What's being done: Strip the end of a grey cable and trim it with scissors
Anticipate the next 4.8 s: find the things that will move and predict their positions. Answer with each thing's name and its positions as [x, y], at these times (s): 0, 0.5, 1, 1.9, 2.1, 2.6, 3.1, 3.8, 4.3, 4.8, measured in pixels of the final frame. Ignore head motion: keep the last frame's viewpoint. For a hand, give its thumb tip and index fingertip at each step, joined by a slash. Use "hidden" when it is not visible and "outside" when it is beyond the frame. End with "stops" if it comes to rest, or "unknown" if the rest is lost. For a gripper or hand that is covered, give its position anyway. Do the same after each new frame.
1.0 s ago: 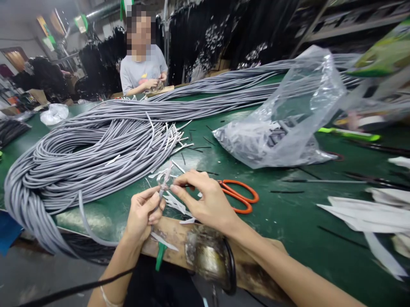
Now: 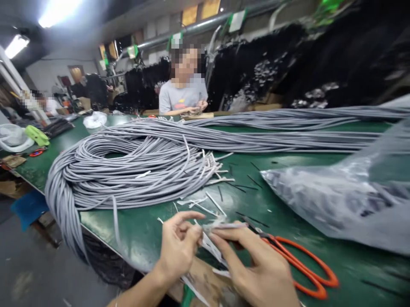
grey cable: [125, 254] [123, 258] [127, 260] [120, 250] [121, 251] [119, 258] [114, 263] [112, 270] [115, 264] [110, 264]
left hand: [203, 223]/[199, 218] [196, 221]/[190, 215] [205, 259]/[222, 285] [196, 221]/[198, 230] [197, 222]/[196, 235] [197, 223]/[198, 223] [196, 226]/[198, 224] [199, 226]/[196, 222] [198, 223]/[198, 225] [192, 221]/[192, 222]
right hand: [214, 233]/[212, 234] [214, 224]/[217, 231] [231, 214]/[225, 220] [214, 221]/[215, 228] [215, 223]/[216, 230] [213, 234]/[214, 237] [220, 232]/[222, 234] [199, 236]/[199, 215] [205, 228]/[204, 229] [245, 199]/[259, 214]

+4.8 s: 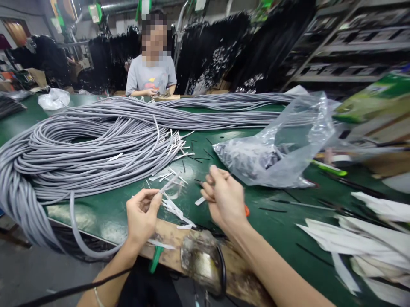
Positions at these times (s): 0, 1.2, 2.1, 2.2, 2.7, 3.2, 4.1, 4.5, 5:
grey cable: [86, 251] [73, 265] [82, 256] [81, 257] [81, 260] [78, 261] [75, 272] [75, 263] [77, 258]
left hand: [163, 194]/[162, 195] [162, 201]/[170, 193] [168, 196]/[168, 194] [168, 196]/[168, 194] [168, 198]/[169, 192] [172, 198]/[170, 190] [155, 189]/[153, 190] [155, 188]/[154, 191] [153, 197]/[148, 180]
right hand: [202, 169]/[212, 179] [171, 218]/[171, 221] [175, 201]/[175, 210] [175, 202]/[175, 211] [175, 203]/[175, 214] [180, 198]/[181, 210] unknown

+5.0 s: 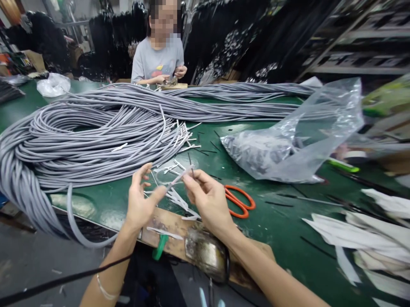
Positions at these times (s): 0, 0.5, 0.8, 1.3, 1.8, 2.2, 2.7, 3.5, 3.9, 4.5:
left hand: [161, 188]/[155, 171] [171, 183]/[171, 181] [176, 188]/[172, 192] [180, 193]/[173, 198] [176, 186]/[173, 185] [179, 189]/[172, 190] [167, 182]/[164, 185] [164, 184]/[160, 181] [160, 179]/[166, 185] [154, 179]/[151, 180]

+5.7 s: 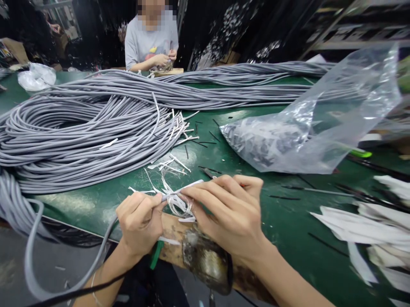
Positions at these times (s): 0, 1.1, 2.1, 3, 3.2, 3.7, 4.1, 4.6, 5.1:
grey cable: [40, 293] [51, 275] hidden [146, 187] [52, 276] [55, 277] [45, 291] [49, 280] [48, 282]
left hand: [160, 203]/[163, 202] [169, 208]/[150, 211] unknown
right hand: [188, 191]/[187, 194] [227, 153]/[219, 161] unknown

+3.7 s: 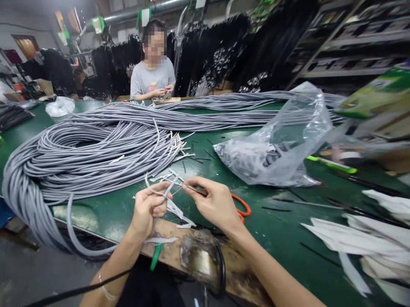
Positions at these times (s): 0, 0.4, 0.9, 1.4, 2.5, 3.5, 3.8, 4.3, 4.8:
grey cable: [85, 250] [80, 255] [82, 249] [83, 248] [70, 254] [67, 257] [65, 257] [65, 258] [69, 254]
left hand: [165, 199]/[170, 185] [160, 193]/[161, 182] [173, 202]/[178, 198] [170, 194]/[175, 205] [159, 209]/[162, 204] [157, 212]/[159, 208] [159, 212]/[160, 209] [159, 209]/[165, 207] [158, 198]/[157, 204]
right hand: [185, 187]/[183, 189] [224, 166]/[221, 169] [181, 197]/[178, 199] [183, 193]/[183, 188] [184, 222]/[170, 211] [178, 210]/[175, 210] [172, 209]/[173, 213] [197, 190]/[196, 190] [165, 205]/[163, 205]

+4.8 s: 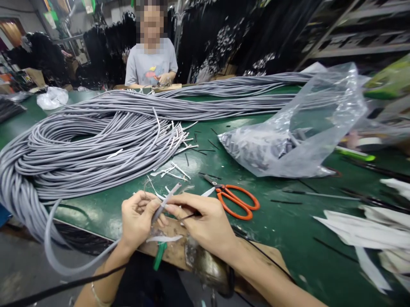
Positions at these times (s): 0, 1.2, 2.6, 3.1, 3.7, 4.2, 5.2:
grey cable: [61, 269] [60, 279] [71, 262] [75, 252] [74, 249] [72, 250] [60, 263]
left hand: [160, 198]/[159, 203] [133, 198]/[130, 197] [169, 188]/[179, 189] [167, 190]/[180, 183] [167, 190]/[180, 186] [167, 193]/[174, 189] [174, 197]/[173, 198]
right hand: [168, 205]/[166, 205] [192, 192]/[188, 198] [183, 201]/[181, 210] [180, 200]/[177, 208] [180, 200]/[177, 205] [290, 154]/[276, 168] [181, 199]/[182, 205]

